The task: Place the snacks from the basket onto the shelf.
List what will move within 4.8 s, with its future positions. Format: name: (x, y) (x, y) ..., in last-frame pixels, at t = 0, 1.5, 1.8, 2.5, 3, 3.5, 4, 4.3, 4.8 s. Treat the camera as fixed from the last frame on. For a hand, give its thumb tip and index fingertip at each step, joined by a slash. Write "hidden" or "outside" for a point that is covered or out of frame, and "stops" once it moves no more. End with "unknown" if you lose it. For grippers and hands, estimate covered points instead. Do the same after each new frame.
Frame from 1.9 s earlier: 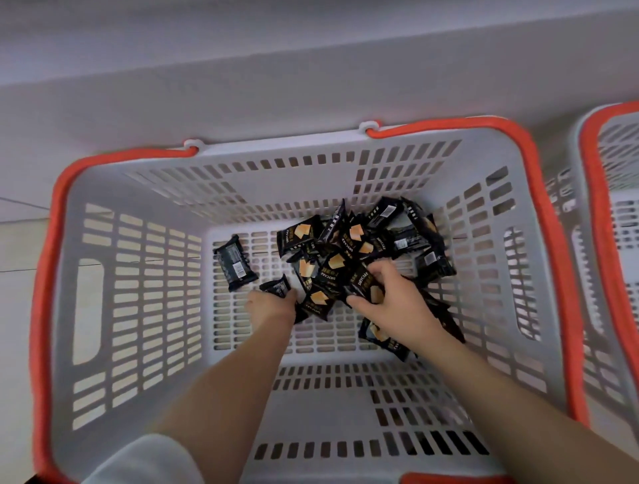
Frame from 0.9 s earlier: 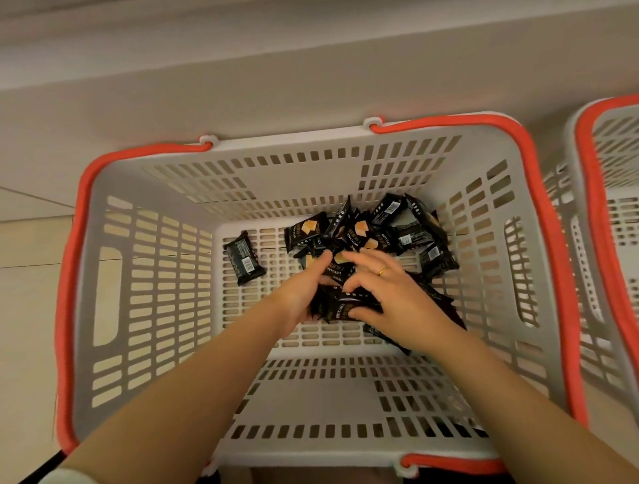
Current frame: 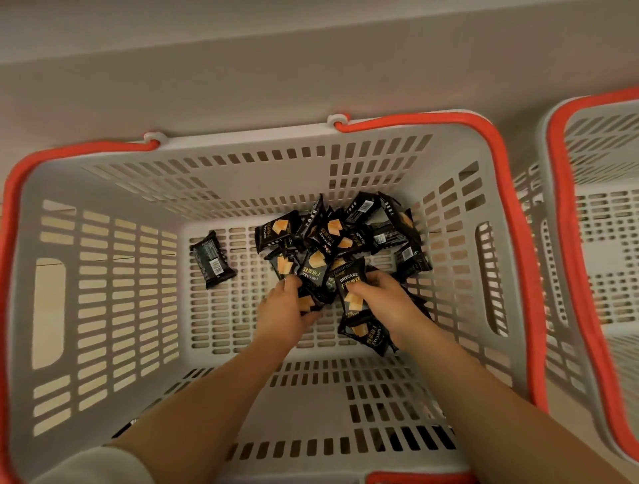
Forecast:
bunch of black snack packets: (305, 299) (300, 304) (312, 253) hidden hidden hidden hidden hidden outside
black snack packet: (350, 286) (358, 284) (351, 269) hidden hidden hidden hidden hidden hidden
left hand: (319, 308)/(298, 280) (294, 298)/(302, 285) (297, 272)/(299, 251) unknown
right hand: (347, 282)/(351, 277) (348, 263)/(345, 255) (347, 232)/(347, 222) unknown

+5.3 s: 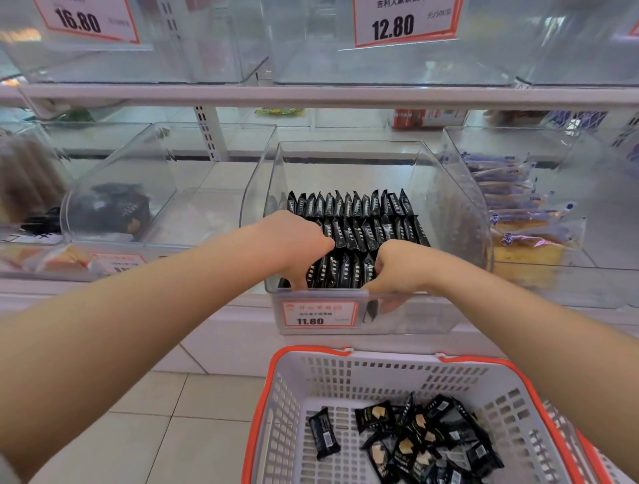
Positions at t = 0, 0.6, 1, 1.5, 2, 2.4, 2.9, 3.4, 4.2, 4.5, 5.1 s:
bunch of black snack packets: hidden hidden hidden (387, 452) (380, 450) (388, 475) (414, 466) outside outside outside (389, 480)
black snack packet: hidden hidden hidden hidden (448, 473) (463, 466) (449, 475) outside hidden hidden hidden
black snack packet: hidden hidden hidden hidden hidden hidden hidden hidden outside outside (451, 478)
left hand: (307, 284)/(318, 246) (399, 333)/(382, 311) (394, 424)/(386, 413) outside/(388, 474) (385, 471)/(369, 440) (389, 475)/(369, 462) (414, 469)/(416, 462) outside outside outside/(394, 479) outside/(381, 467)
right hand: (358, 295)/(385, 286) (414, 278)/(414, 278) (464, 435)/(469, 439) outside/(450, 481) (450, 482)/(441, 450) (463, 454)/(449, 453) (439, 470)/(436, 463) outside outside outside/(395, 468) outside/(439, 467)

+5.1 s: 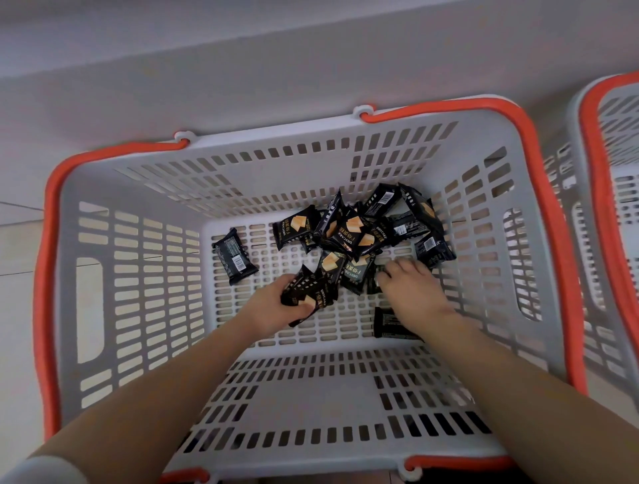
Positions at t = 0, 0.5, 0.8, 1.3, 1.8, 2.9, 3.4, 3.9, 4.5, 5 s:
bunch of black snack packets: (306, 292) (282, 264) (29, 286) hidden hidden hidden hidden hidden hidden hidden
left hand: (312, 304)/(304, 277) (294, 281)/(292, 240) (94, 406)/(18, 180) unknown
right hand: (398, 290)/(376, 265) (386, 281)/(389, 273) (374, 303)/(354, 225) unknown

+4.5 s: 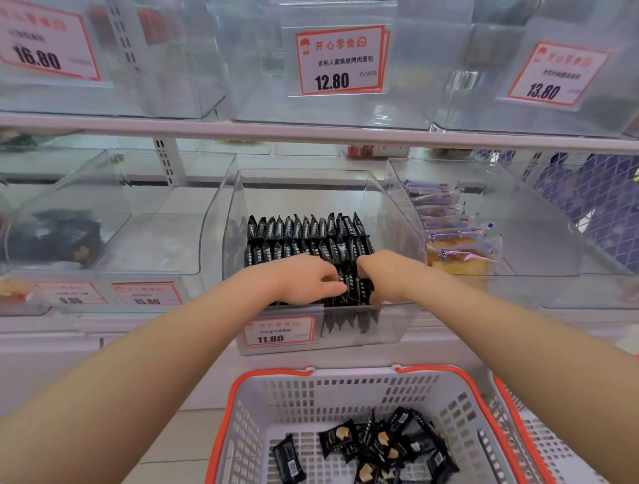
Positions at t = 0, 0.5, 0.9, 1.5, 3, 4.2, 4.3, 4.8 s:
bunch of black snack packets: (353, 296) (363, 306) (363, 306) (363, 306) (363, 306) (363, 306) (363, 306) hidden
bunch of black snack packets: hidden (368, 482) (368, 482) (368, 482) outside (385, 410) (379, 393) (370, 287)
black snack packet: outside outside outside outside hidden (458, 407) (461, 387) (450, 259)
left hand: (347, 285)/(338, 285) (397, 388)/(387, 384) (379, 478)/(370, 479) outside/(351, 483) outside (389, 403)/(383, 393) (386, 389)/(385, 359) (377, 291)/(389, 254)
right hand: (372, 293)/(364, 278) (421, 364)/(420, 370) outside outside/(405, 476) outside (457, 385)/(426, 394) (450, 380)/(430, 373) (447, 243)/(450, 230)

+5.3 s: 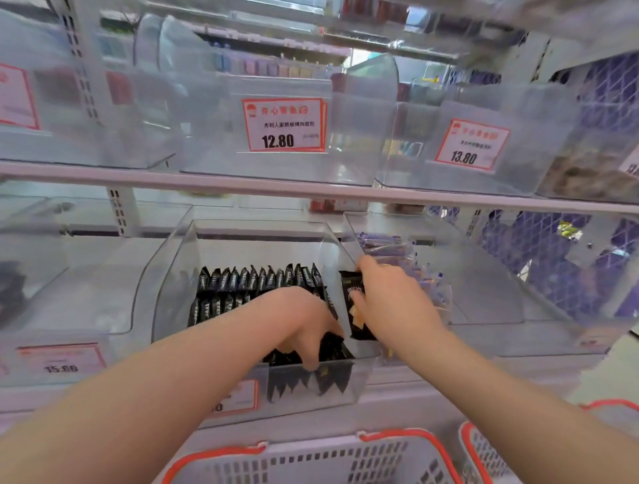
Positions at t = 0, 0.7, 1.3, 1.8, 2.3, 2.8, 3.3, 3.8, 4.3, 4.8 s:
bunch of black snack packets: (329, 349) (302, 340) (290, 314) (259, 278) (236, 263) (214, 264) (211, 268) (202, 265) (202, 265) hidden
black snack packet: (358, 304) (321, 333) (328, 366) hidden hidden hidden hidden hidden hidden hidden
left hand: (317, 360)/(351, 324) (288, 348)/(306, 319) (288, 325)/(285, 292) (268, 259)/(262, 258) (174, 274)/(163, 250) (185, 283)/(180, 252) (183, 281)/(177, 259) (247, 423)/(238, 410) outside outside
right hand: (360, 283)/(361, 273) (336, 328)/(334, 316) (313, 379)/(317, 341) (259, 293)/(255, 278) (229, 256)/(240, 267) (195, 282)/(215, 263) (199, 290)/(217, 261) (261, 410)/(266, 412) outside outside

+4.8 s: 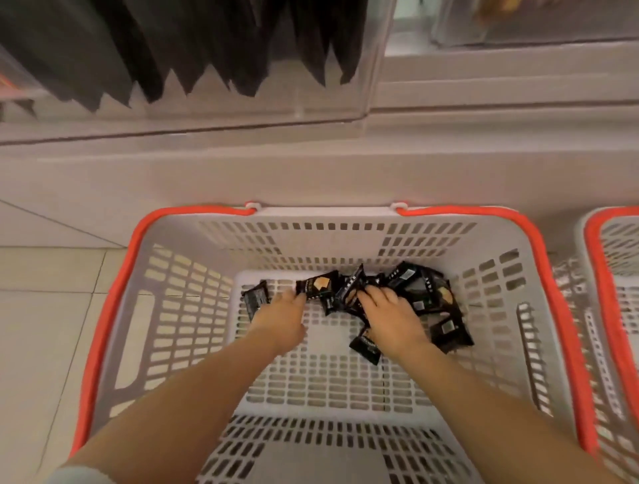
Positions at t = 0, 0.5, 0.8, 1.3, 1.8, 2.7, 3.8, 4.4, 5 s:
bunch of black snack packets: (318, 285) (324, 294) (320, 302) (328, 351) (340, 368) (365, 342) (322, 352) (293, 332) (100, 301)
black snack packet: (256, 298) (256, 298) (256, 298) (256, 298) (256, 298) (309, 322) (320, 352) (289, 330) (61, 311)
black snack packet: hidden (386, 326) (385, 341) (372, 356) (352, 375) hidden hidden hidden hidden
black snack packet: hidden hidden hidden hidden (393, 331) (393, 331) (393, 331) (382, 343) hidden
left hand: (301, 320)/(303, 291) (318, 305)/(314, 278) (331, 309)/(316, 291) (335, 332)/(344, 332) (346, 353)/(348, 349) (300, 321)/(309, 318) (324, 351)/(322, 336) (296, 327)/(303, 324) (17, 364)/(157, 228)
right hand: (372, 321)/(359, 284) (386, 358)/(375, 316) (364, 357)/(380, 339) (357, 372)/(356, 334) (340, 401)/(336, 333) (363, 352)/(362, 332) (351, 336)/(344, 334) (375, 355)/(385, 326) (314, 228)/(369, 210)

